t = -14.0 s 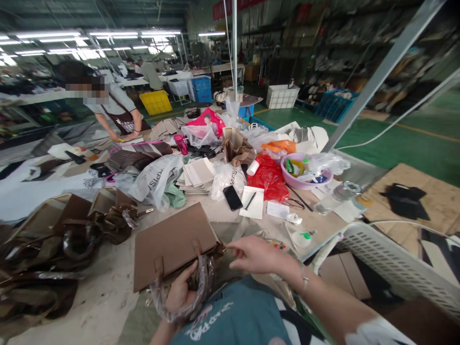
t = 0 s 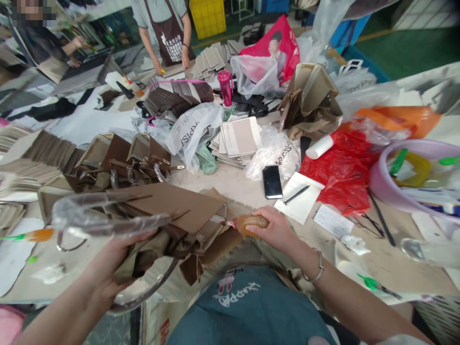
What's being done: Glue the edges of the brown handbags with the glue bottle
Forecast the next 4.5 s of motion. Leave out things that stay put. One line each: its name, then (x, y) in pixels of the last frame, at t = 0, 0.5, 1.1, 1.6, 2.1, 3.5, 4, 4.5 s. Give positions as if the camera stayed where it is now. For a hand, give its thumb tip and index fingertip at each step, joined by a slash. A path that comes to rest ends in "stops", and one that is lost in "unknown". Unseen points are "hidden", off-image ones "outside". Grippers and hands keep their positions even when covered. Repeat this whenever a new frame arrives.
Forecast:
brown handbag with plastic-wrapped handles: hidden (183, 184) (178, 188) (176, 187) (180, 185) (192, 180) (195, 178) (194, 176)
amber glue bottle with red nozzle: (249, 224) (251, 228) (251, 228) (248, 230) (252, 233) (256, 224) (264, 218) (262, 214)
right hand: (250, 226)/(252, 219) (258, 237)/(252, 230) (262, 238)/(252, 235) (254, 240)/(250, 233) (254, 240)/(255, 231) (259, 234)/(260, 224) (264, 228)/(270, 218) (264, 224)/(265, 216)

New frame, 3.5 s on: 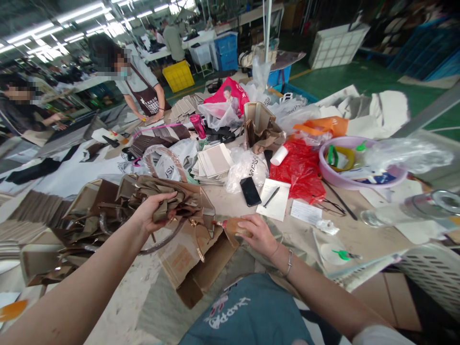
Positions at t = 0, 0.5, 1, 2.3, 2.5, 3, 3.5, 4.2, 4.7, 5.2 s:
brown handbag with plastic-wrapped handles: (175, 199) (177, 197) (176, 196) (178, 196) (179, 196) stops
amber glue bottle with red nozzle: (236, 226) (239, 218) (237, 215) (235, 194) (237, 196) (237, 209) (237, 202) (237, 210) (236, 212) (237, 215)
left hand: (177, 196)/(178, 198) (178, 195)/(178, 195) (178, 193)/(179, 194) (179, 192)/(180, 191) (179, 192)/(181, 192) (180, 190)/(181, 192) stops
right hand: (239, 234)/(238, 225) (241, 227)/(243, 217) (241, 223)/(239, 216) (242, 206)/(236, 199) (243, 207)/(237, 200) (242, 219)/(237, 212) (245, 213)/(241, 204) (242, 219)/(239, 212) stops

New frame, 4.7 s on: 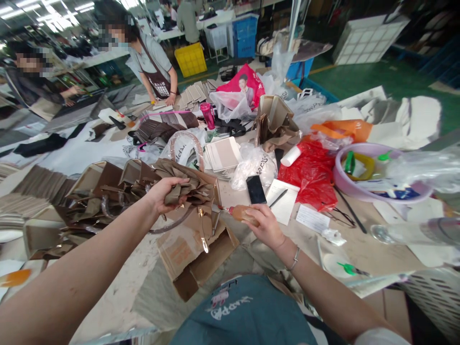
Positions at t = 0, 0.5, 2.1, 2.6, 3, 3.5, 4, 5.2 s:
brown handbag with plastic-wrapped handles: (186, 186) (186, 186) (151, 216) (182, 246) (182, 246) (174, 245) (165, 253) (184, 248)
amber glue bottle with red nozzle: (243, 214) (244, 217) hidden (296, 258) (293, 261) stops

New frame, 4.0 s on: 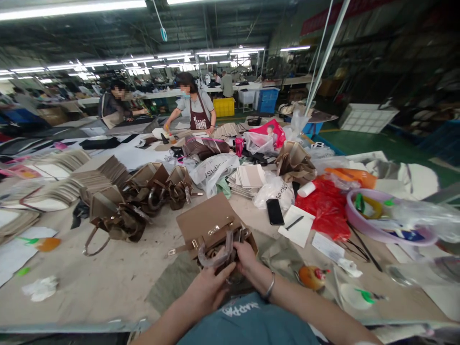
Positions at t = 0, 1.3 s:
brown handbag with plastic-wrapped handles: (212, 233) (224, 234)
left hand: (224, 290)/(233, 266) (217, 251)/(231, 257)

